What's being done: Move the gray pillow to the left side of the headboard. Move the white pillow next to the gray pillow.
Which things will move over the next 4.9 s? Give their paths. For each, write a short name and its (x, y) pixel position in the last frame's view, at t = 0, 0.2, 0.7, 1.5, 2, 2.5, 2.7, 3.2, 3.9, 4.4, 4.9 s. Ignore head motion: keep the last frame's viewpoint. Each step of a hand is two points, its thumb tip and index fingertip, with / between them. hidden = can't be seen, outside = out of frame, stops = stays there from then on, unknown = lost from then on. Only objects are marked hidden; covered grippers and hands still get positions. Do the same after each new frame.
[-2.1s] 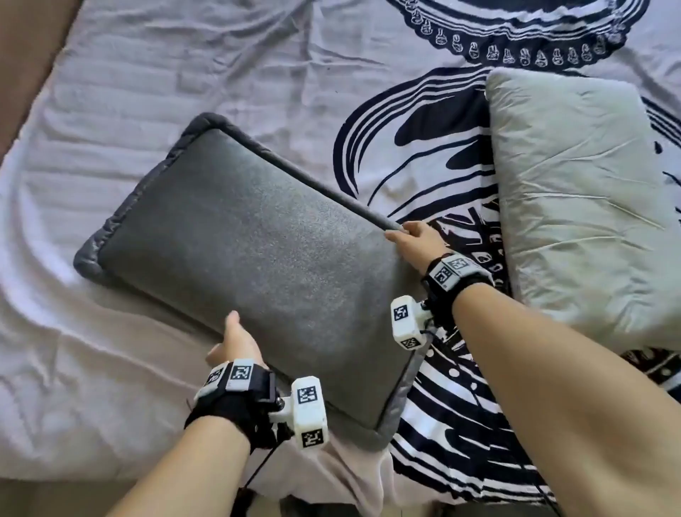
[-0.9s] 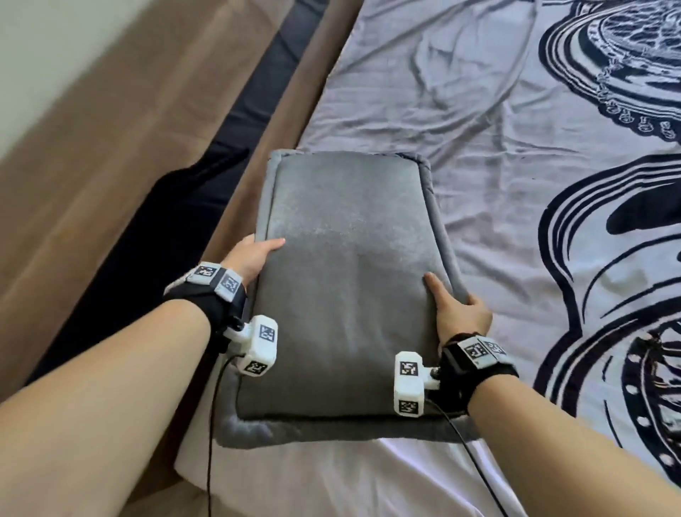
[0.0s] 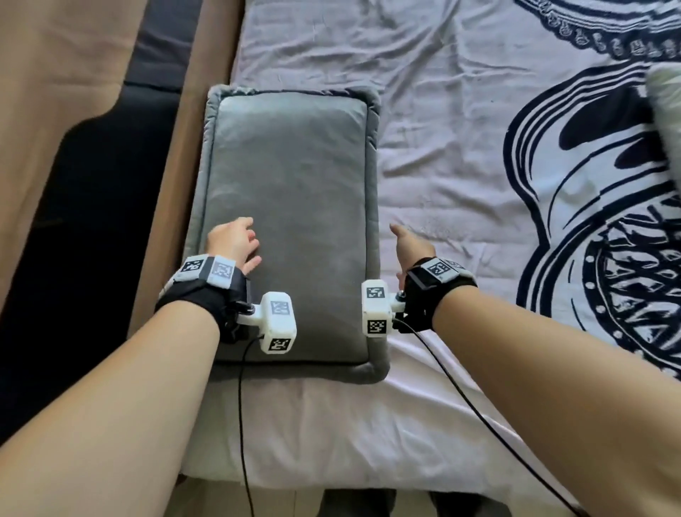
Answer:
white pillow: (668, 117) (668, 117) (668, 117) (668, 117) (668, 117) outside outside outside outside outside outside
left hand: (253, 221)/(259, 221) (317, 225)/(316, 226) (549, 256)/(542, 261) outside outside outside outside outside outside outside outside
right hand: (388, 222)/(395, 241) (468, 216)/(453, 247) outside outside outside outside outside outside outside outside outside

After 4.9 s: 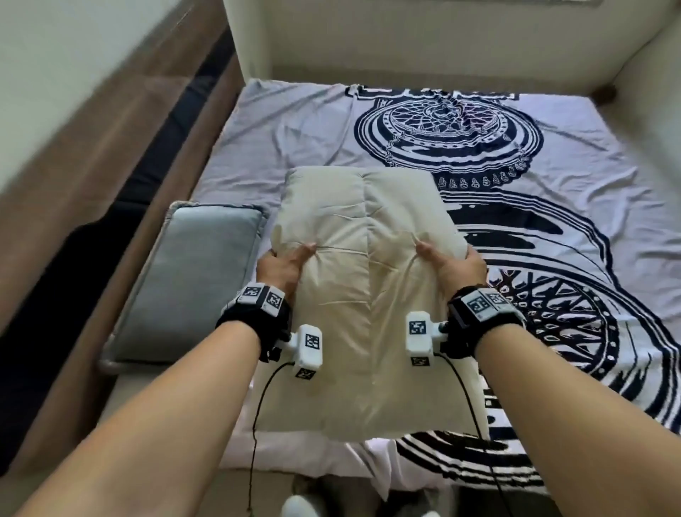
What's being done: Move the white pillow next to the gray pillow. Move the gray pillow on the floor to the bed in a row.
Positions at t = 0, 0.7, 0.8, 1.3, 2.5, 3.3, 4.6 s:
white pillow: (369, 293) (228, 321) (212, 322) (174, 304) (182, 272) (170, 267) (170, 267)
left hand: (314, 243)/(299, 244) (140, 280)/(124, 291) (124, 282)/(111, 291) (93, 261)/(90, 268) (101, 273)/(108, 270) (218, 331)/(226, 336) outside
right hand: (416, 242)/(439, 240) (256, 259)/(283, 253) (233, 258)/(260, 256) (184, 260)/(208, 255) (196, 279)/(212, 276) (362, 448)/(350, 449) outside

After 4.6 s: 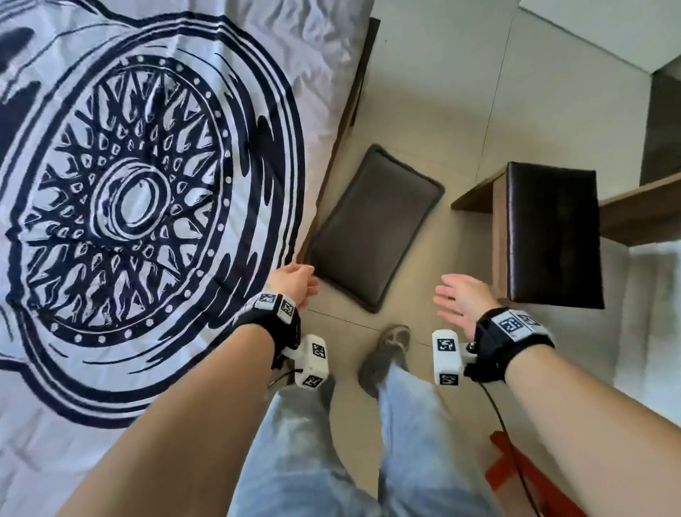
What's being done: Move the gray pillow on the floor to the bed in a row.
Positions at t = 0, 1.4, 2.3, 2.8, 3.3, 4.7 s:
gray pillow with piped edge: (375, 227) (375, 228) (392, 233) (355, 167) (118, 394) outside
left hand: (308, 267)/(312, 268) (342, 224)/(328, 222) (349, 215)/(346, 227) (242, 111)/(238, 169) outside outside
right hand: (442, 278)/(439, 277) (389, 241)/(399, 257) (437, 206)/(449, 232) (444, 90)/(456, 114) (19, 312)/(145, 245) outside

